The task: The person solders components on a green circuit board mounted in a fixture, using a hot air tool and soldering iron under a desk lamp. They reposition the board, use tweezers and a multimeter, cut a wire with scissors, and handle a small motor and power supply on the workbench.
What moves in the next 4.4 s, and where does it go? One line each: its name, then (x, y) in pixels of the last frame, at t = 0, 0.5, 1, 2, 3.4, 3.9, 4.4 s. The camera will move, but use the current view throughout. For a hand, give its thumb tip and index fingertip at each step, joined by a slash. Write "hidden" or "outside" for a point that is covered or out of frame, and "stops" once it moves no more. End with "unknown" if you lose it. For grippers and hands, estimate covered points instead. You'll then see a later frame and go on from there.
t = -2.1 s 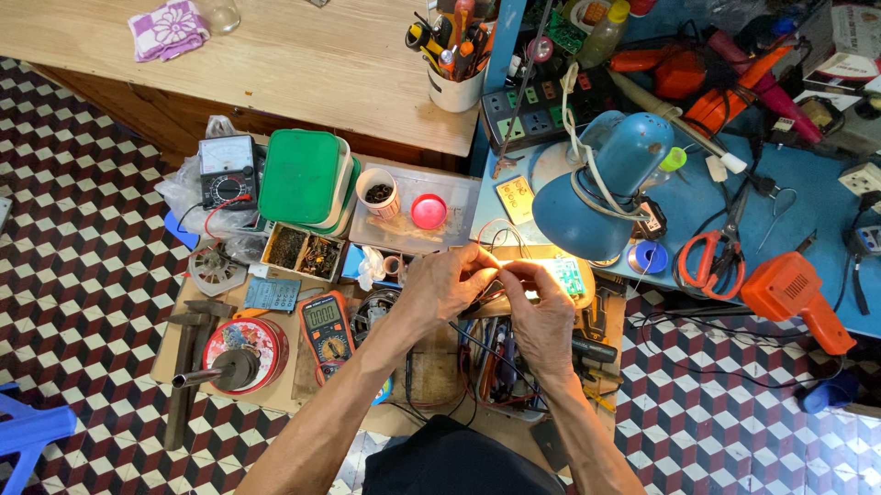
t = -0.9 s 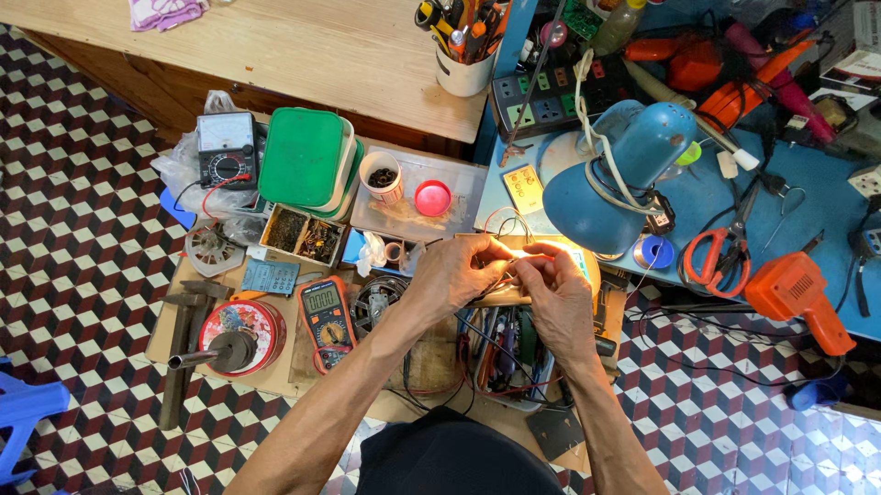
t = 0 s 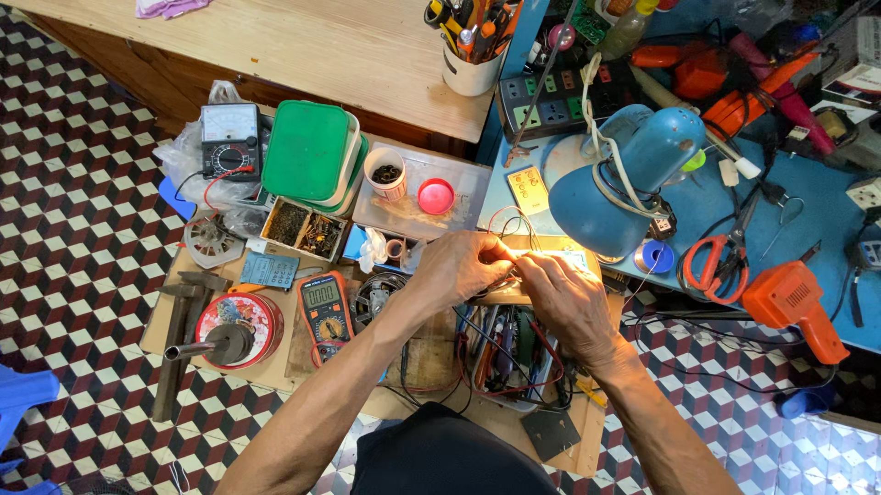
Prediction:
thin circuit board wires: (512, 261) (518, 266) (515, 264) (516, 266) (518, 265) (516, 264) (495, 263)
left hand: (511, 267)/(505, 260) (510, 273)/(510, 264) (512, 272)/(507, 264) (510, 272)/(508, 262) (513, 266)/(509, 258) (509, 269)/(506, 260) (489, 274)/(488, 263)
right hand: (526, 282)/(519, 256) (533, 265)/(527, 271) (524, 280)/(523, 263) (526, 269)/(520, 278) (527, 278)/(524, 257) (578, 273)/(562, 271) (722, 292)/(723, 289)

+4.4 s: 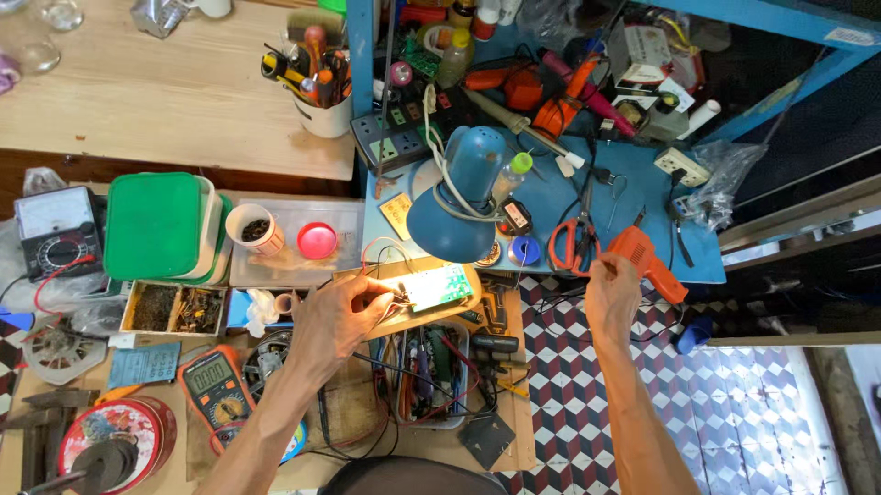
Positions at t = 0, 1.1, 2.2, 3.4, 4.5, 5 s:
red-handled scissors: (577, 234) (493, 379) (411, 288) (587, 330) (562, 208) (562, 208)
orange soldering gun: (639, 258) (639, 258) (639, 258) (639, 258) (626, 259) (592, 318)
thin circuit board wires: (391, 289) (377, 261) (370, 264) (377, 264) (376, 275) (377, 278)
left hand: (387, 300)/(385, 290) (370, 266)/(369, 261) (371, 256)/(373, 254) (364, 276)/(358, 267) (351, 287)/(339, 275) (362, 283)/(354, 267)
right hand: (595, 263)/(596, 259) (471, 376)/(480, 363) (411, 309)/(453, 293) (568, 322)/(564, 343) (625, 275)/(645, 253) (564, 317)/(569, 306)

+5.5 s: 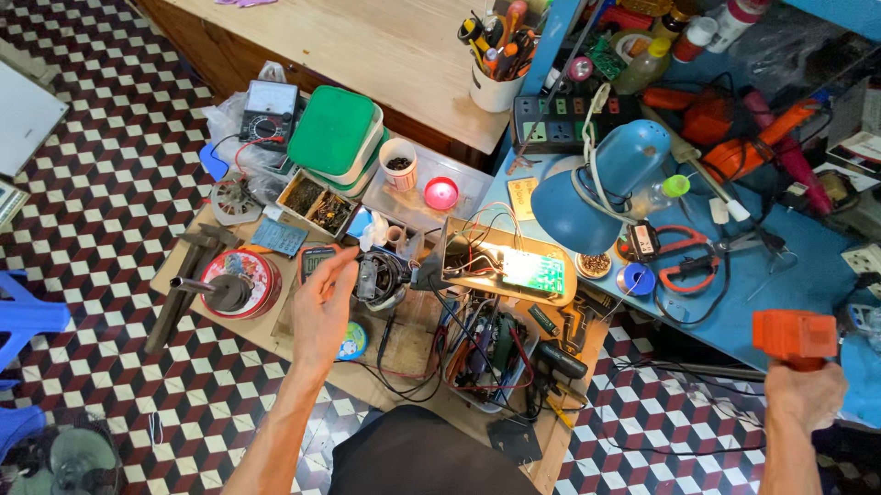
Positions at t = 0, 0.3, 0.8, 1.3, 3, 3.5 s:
orange soldering gun: (794, 338) (775, 326) (755, 332) stops
long black cable: (475, 344) (475, 344) (475, 344) (470, 382) (569, 462) (657, 471)
left hand: (354, 270)/(356, 253) (345, 359)/(348, 347) (416, 337)/(415, 337) (449, 347)/(462, 363) (430, 288)/(443, 299) (396, 343)/(386, 318)
right hand: (770, 348)/(809, 364) (768, 341)/(804, 337) (485, 367)/(495, 344) (518, 424)/(521, 410) unknown

